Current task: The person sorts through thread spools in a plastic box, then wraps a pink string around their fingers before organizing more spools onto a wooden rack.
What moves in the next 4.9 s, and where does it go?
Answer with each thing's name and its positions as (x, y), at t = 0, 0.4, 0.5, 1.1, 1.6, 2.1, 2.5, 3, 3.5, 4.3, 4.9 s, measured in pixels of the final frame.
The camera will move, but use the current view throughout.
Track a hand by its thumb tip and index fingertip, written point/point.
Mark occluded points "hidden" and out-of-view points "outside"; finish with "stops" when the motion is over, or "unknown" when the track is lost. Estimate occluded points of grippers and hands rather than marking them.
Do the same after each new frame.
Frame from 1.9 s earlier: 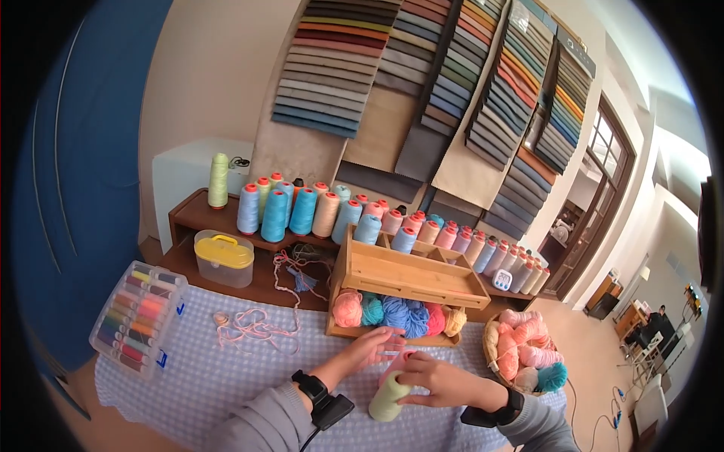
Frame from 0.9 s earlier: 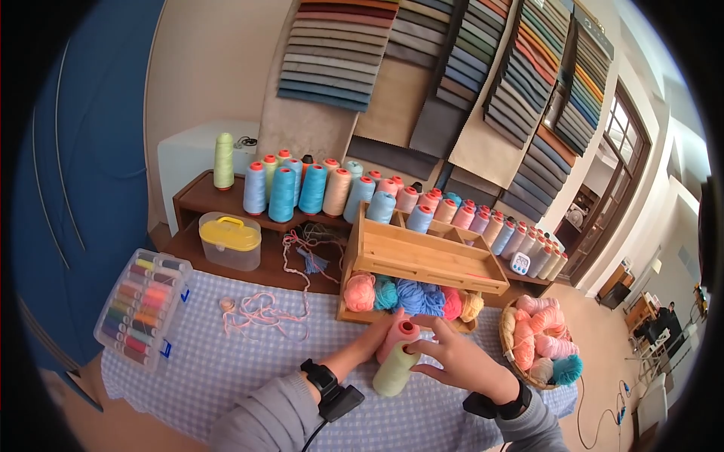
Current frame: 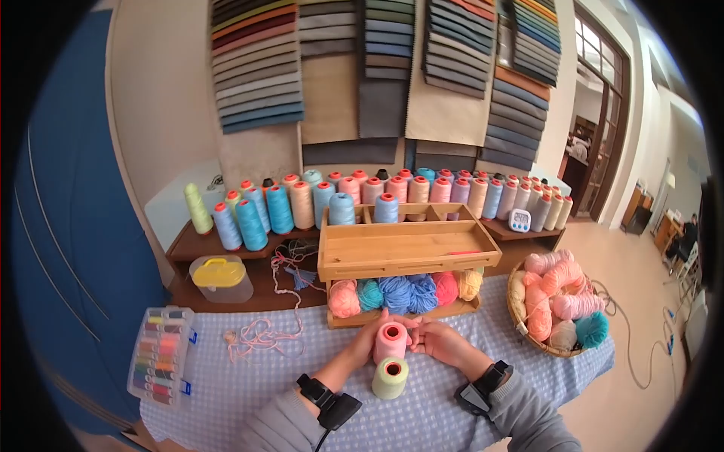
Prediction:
pale green thread spool: (390, 379) (390, 379) (390, 379) (390, 379) (390, 378) (389, 374) (304, 342) (194, 235) (204, 235) stops
light pink thread spool: (390, 342) (390, 342) (390, 342) (390, 342) (397, 346) (396, 343) (308, 307) (180, 215) (204, 213) (209, 208) (210, 207)
left hand: (385, 308)/(414, 326) (360, 295)/(386, 295) (377, 305)/(392, 296) (408, 366)/(407, 330) (393, 366)/(390, 340) (382, 353)/(391, 338) (278, 320)/(292, 299) (168, 234)/(168, 217) (187, 220)/(191, 205) (194, 210)/(201, 201) (196, 215)/(200, 203)

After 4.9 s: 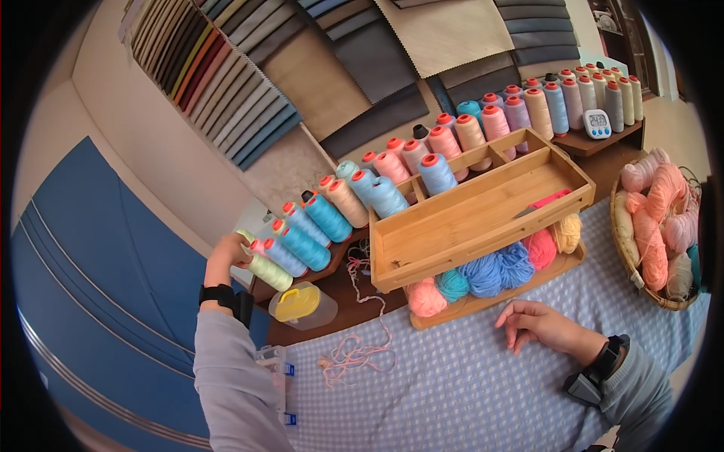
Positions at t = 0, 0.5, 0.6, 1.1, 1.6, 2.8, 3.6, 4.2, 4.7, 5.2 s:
pale green thread spool: (269, 271) (271, 270) (272, 271) (269, 271) (267, 265) (266, 238) hidden hidden hidden hidden
light blue thread spool: (386, 198) (386, 198) (386, 198) (386, 198) (386, 198) (386, 198) (386, 198) (386, 198) (407, 194) (392, 194)
left hand: (249, 261)/(249, 247) (261, 273)/(254, 241) (262, 270)/(253, 238) (263, 271)/(242, 245) (283, 276)/(271, 253) (289, 254)/(288, 248) (276, 208)/(272, 193) (448, 217)/(432, 158) (423, 199)/(404, 165) (387, 175)/(390, 164)

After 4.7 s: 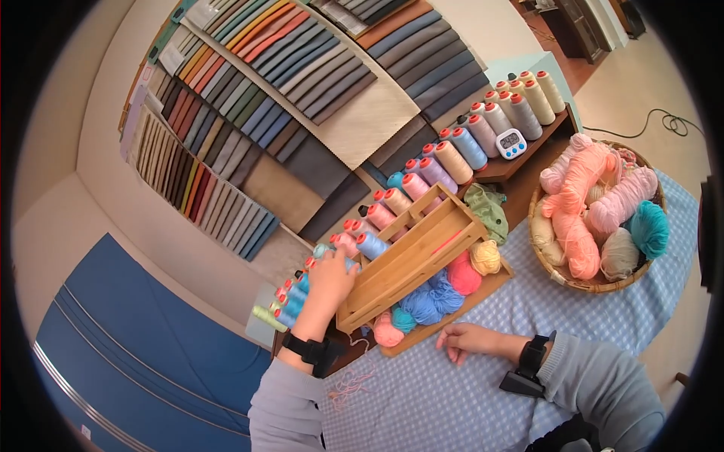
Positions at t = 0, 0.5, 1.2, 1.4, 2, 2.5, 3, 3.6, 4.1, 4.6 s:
light blue thread spool: (350, 266) (345, 266) (355, 264) (355, 266) (356, 267) (288, 268) (253, 347) (280, 343) (280, 342) (276, 336)
periwinkle blue thread spool: (371, 245) (371, 245) (372, 244) (369, 248) (369, 250) (286, 248) (257, 333) (280, 328) stops
left hand: (356, 268)/(342, 248) (333, 257)/(336, 247) (355, 268)/(357, 236) (354, 268)/(352, 242) (364, 256)/(357, 249) (267, 258)/(269, 253) (243, 333)/(236, 329) (269, 322)/(264, 321) (265, 331)/(253, 315) (266, 335)/(256, 318)

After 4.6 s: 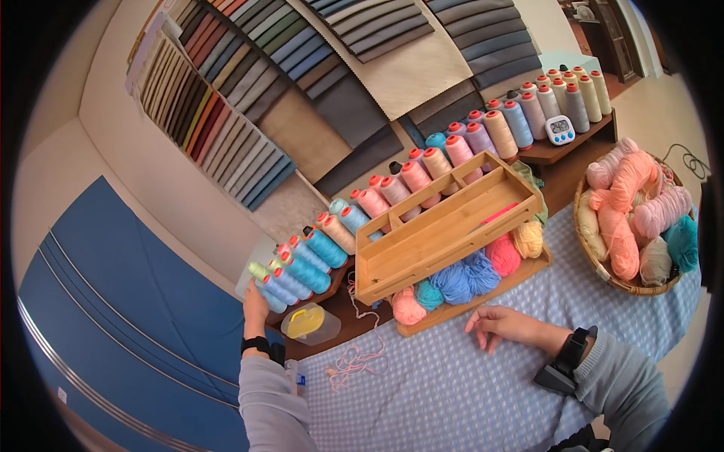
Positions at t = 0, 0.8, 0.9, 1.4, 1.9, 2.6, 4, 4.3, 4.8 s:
light blue thread spool: (273, 299) (270, 296) (270, 296) (265, 281) (265, 281) hidden hidden hidden hidden
left hand: (262, 297)/(252, 276) (274, 304)/(260, 294) (274, 304)/(261, 294) (261, 294)/(270, 293) (265, 293)/(275, 291) (278, 238)/(277, 232) (481, 142)/(463, 114) (483, 140)/(460, 116) (479, 150)/(460, 124)

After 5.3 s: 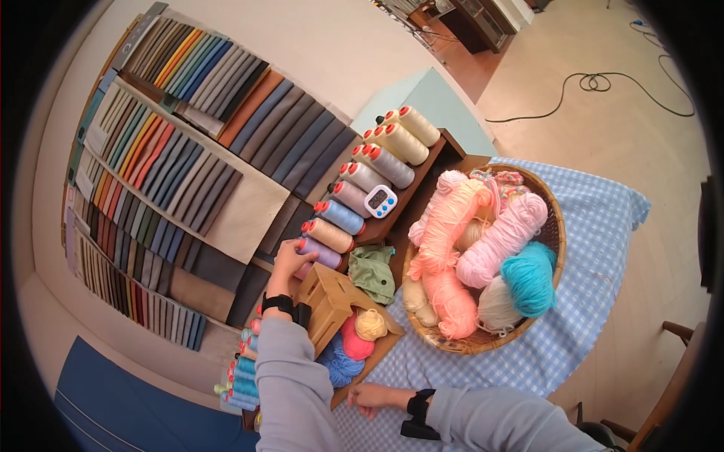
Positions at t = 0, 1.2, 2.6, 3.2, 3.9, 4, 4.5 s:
lavender thread spool: (320, 252) (290, 282) (281, 310) (289, 309) stops
lavender thread spool: hidden (268, 274) (305, 281) stops
left hand: (315, 257)/(302, 245) (285, 290)/(270, 279) (265, 311)/(259, 298) (330, 411)/(337, 395) (343, 412)/(359, 405) stops
right hand: (360, 404)/(349, 404) (355, 401)/(350, 405) (355, 401)/(350, 405) (355, 402)/(349, 406) (288, 400)/(288, 392) (264, 361)/(264, 352) (302, 256)/(305, 249)

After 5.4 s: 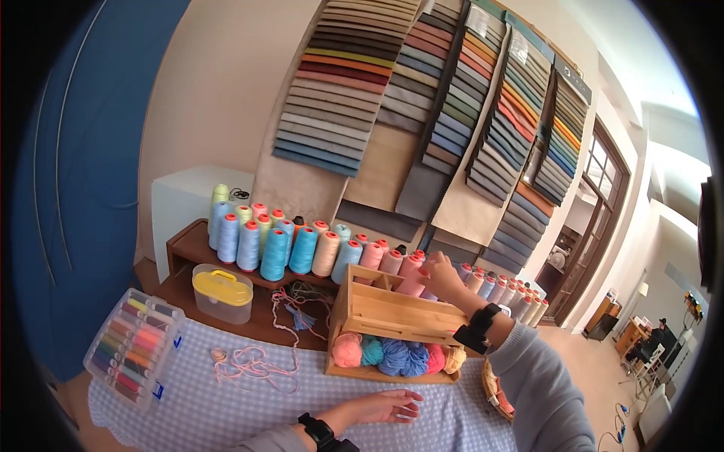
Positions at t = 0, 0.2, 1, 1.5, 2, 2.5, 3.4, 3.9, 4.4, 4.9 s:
peach thread spool: hidden hidden (431, 268) (407, 244) (375, 275) stops
teal thread spool: (433, 262) (433, 262) (433, 262) (433, 262) (433, 262) (433, 262) (426, 264) (425, 261) (447, 242) (424, 285)
mauve thread spool: hidden hidden hidden hidden hidden hidden hidden hidden (433, 228) (395, 276)
right hand: (420, 281)/(423, 270) (416, 280)/(421, 276) (437, 268)/(431, 258) (425, 236)/(422, 224) (379, 270)/(375, 263) (443, 260)/(439, 254) (428, 275)/(425, 252) (429, 263)/(427, 254) (451, 233)/(450, 223) (425, 260)/(420, 248)

